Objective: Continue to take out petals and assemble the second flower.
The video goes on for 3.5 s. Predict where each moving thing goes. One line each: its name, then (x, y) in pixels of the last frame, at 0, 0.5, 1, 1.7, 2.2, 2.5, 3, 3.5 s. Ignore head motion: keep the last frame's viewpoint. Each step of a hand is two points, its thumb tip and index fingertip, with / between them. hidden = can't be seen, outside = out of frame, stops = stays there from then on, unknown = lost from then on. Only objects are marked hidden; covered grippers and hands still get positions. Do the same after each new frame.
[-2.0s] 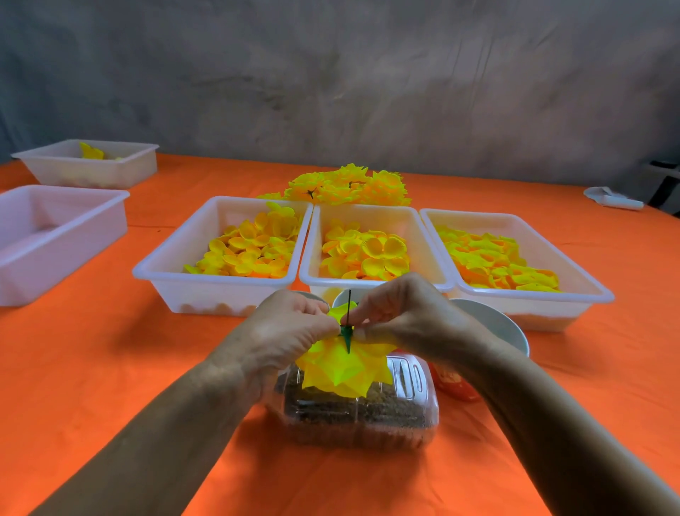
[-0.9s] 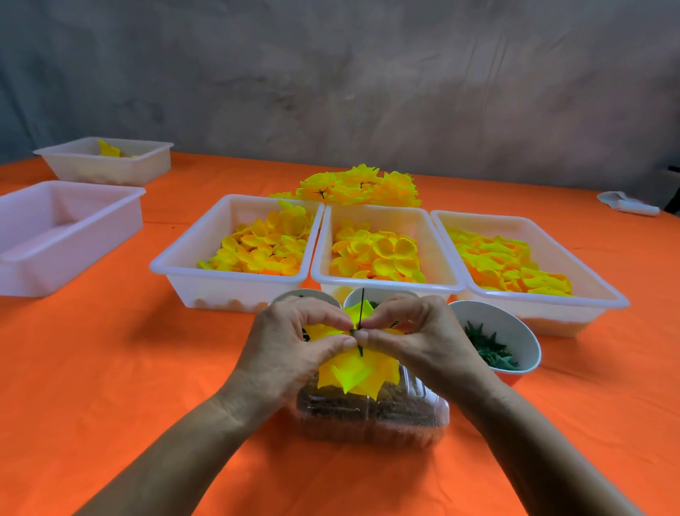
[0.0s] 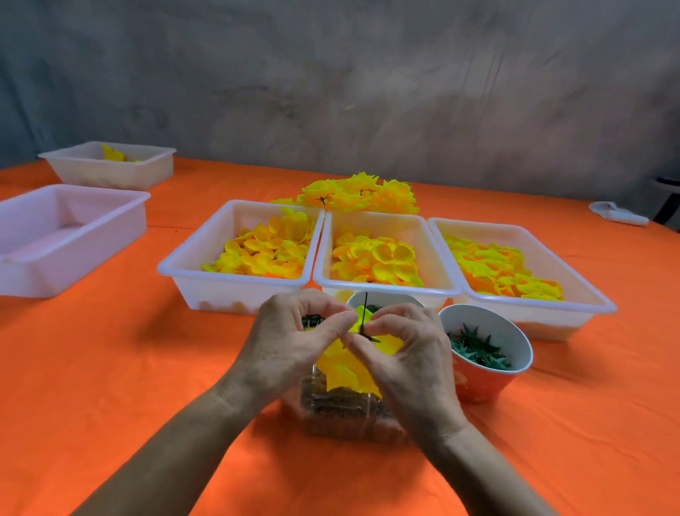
yellow artificial rose: (355, 354) (352, 359) (354, 356) (347, 356) (345, 354) (342, 350) (354, 359) (352, 359)
left hand: (357, 315)/(358, 317) (371, 314)/(369, 314) stops
right hand: (340, 336)/(354, 334) (354, 327)/(360, 342) (339, 325)/(346, 329) (350, 326)/(362, 336) (355, 323)/(359, 342) (351, 324)/(357, 343) (347, 335)/(352, 337) (348, 336)/(350, 328)

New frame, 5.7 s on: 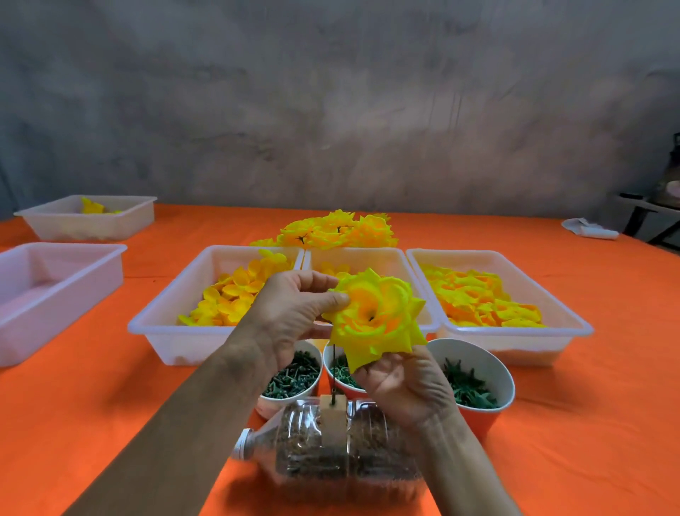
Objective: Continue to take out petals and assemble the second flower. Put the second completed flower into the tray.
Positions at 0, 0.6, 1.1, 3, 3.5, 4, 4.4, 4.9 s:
yellow artificial rose: (374, 317) (376, 312) (359, 317) (362, 304) (379, 296) (372, 292) (356, 269) (348, 227)
left hand: (353, 298)/(344, 284) (360, 291)/(345, 275) (344, 287)/(346, 282) (333, 310)/(325, 303) (340, 290)/(333, 298) (344, 295)/(339, 299) (331, 274)/(328, 279) (318, 238)/(320, 253)
right hand: (380, 321)/(358, 310) (371, 333)/(364, 315) (348, 336)/(337, 322) (360, 314)/(358, 309) (367, 318)/(371, 310) (362, 310)/(363, 301) (352, 294)/(351, 290) (350, 254)/(351, 251)

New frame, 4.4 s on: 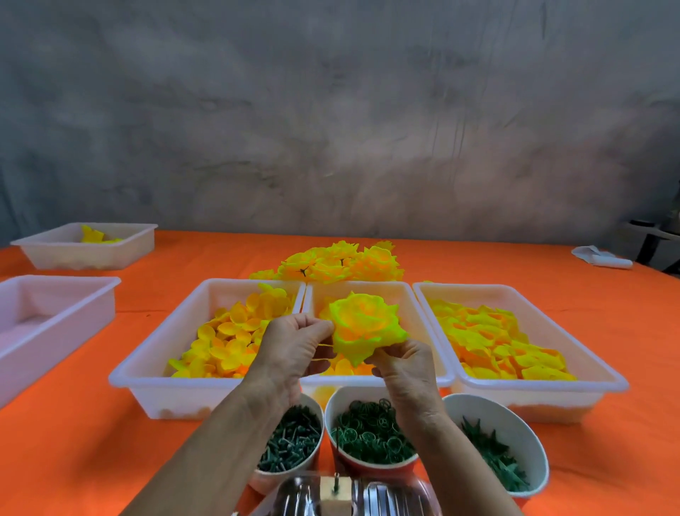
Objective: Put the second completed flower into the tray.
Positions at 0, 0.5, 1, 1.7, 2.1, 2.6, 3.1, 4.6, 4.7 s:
yellow artificial rose: (362, 325) (356, 274) (395, 255) (399, 266) (401, 273) stops
small yellow petal piece: hidden hidden hidden hidden hidden hidden (240, 350) (265, 321) (269, 317)
left hand: (334, 322)/(331, 329) (320, 277)/(323, 294) (312, 284)/(317, 298) (306, 283)/(310, 296) (295, 289)/(296, 305) (232, 328)/(232, 319) (247, 340)/(247, 332) (266, 309)/(261, 315) (265, 306)/(258, 311)
right hand: (358, 344)/(357, 341) (355, 294)/(356, 291) (387, 273)/(389, 273) (385, 274)/(383, 271) (320, 283)/(315, 283) (272, 295)/(272, 300) (269, 310)/(266, 311) (264, 300)/(262, 310) (268, 298)/(265, 308)

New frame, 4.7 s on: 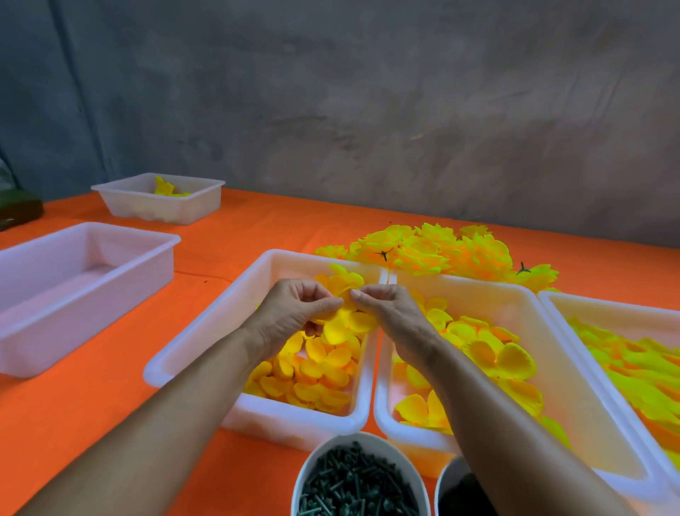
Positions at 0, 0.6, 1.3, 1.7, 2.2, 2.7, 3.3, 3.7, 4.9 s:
small yellow petal piece: (346, 317) (341, 315) (335, 303) (342, 318) (337, 319) (327, 303) (342, 298) (314, 300) (335, 316)
left hand: (342, 301)/(333, 308) (341, 297)/(342, 307) (339, 295)/(335, 297) (344, 305)/(344, 305) (334, 299)/(337, 300) (328, 283)/(332, 282) (325, 299)/(322, 294) (318, 302)/(316, 299) (331, 307)/(326, 304)
right hand: (347, 291)/(342, 304) (344, 295)/(345, 306) (354, 286)/(351, 301) (351, 297)/(345, 299) (346, 300)/(346, 306) (347, 292)/(356, 301) (363, 287)/(358, 295) (372, 288)/(368, 290) (344, 306)/(345, 301)

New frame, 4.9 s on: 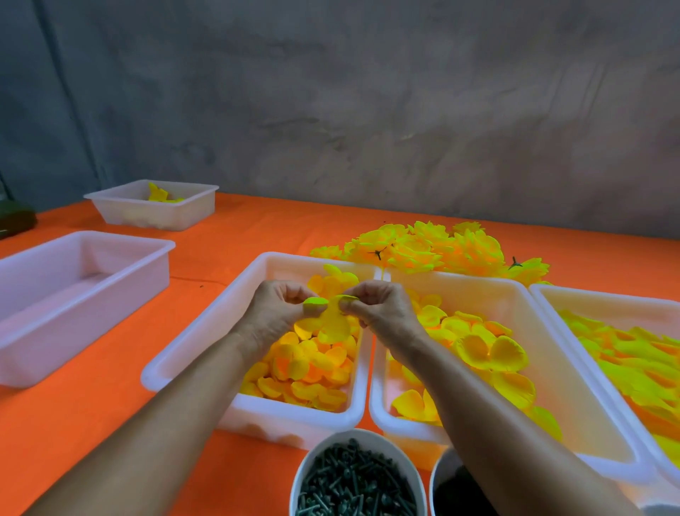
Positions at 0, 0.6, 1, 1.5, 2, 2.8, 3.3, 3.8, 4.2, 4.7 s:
small yellow petal piece: (330, 315) (320, 361) hidden hidden hidden hidden hidden hidden hidden hidden
yellow four-lobed petal piece: (490, 368) (490, 368) (490, 368) (476, 355) (454, 325) (466, 323) (457, 325) (460, 321) (479, 314) (478, 332)
left hand: (326, 306)/(321, 304) (325, 338)/(317, 342) (368, 301)/(364, 300) (468, 334)/(455, 309) (444, 319)/(439, 304) (446, 306)/(443, 313) (441, 299)/(443, 316) (447, 304)/(447, 291) (475, 319)/(457, 301) (494, 334)/(479, 323)
right hand: (339, 305)/(339, 300) (432, 286)/(430, 290) (492, 344)/(486, 316) (488, 336)/(481, 323) (473, 318)/(455, 318) (481, 305)/(486, 316) (481, 303)/(462, 306) (480, 305)/(486, 315) (481, 302)/(509, 321) (474, 312)/(495, 331)

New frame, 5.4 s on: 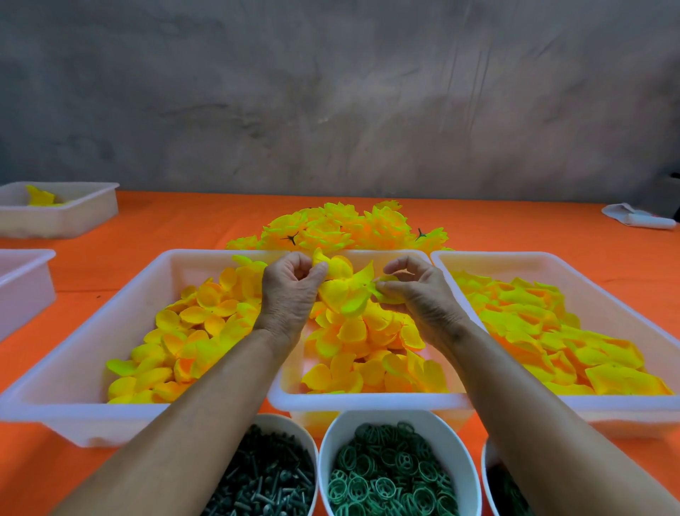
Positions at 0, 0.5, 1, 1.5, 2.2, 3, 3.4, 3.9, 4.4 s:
yellow four-lobed petal piece: (345, 285) (350, 289) (347, 286) (348, 282) (321, 276) (332, 263) (361, 287) (357, 271) (357, 281)
yellow four-lobed petal piece: hidden hidden hidden (390, 274) (393, 280) (333, 369) stops
left hand: (323, 262)/(321, 271) (330, 268)/(325, 275) (339, 285)/(334, 266) (342, 276)/(333, 263) (320, 267)/(310, 256) (322, 265)/(318, 257) (366, 307)/(368, 292) (367, 284)/(355, 267) (367, 288)/(345, 265)
right hand: (373, 288)/(383, 273) (376, 286)/(375, 284) (362, 293)/(370, 277) (373, 281)/(377, 270) (391, 271)/(390, 267) (359, 285)/(364, 301) (376, 265)/(371, 288) (379, 280)/(378, 286) (369, 277)/(378, 291)

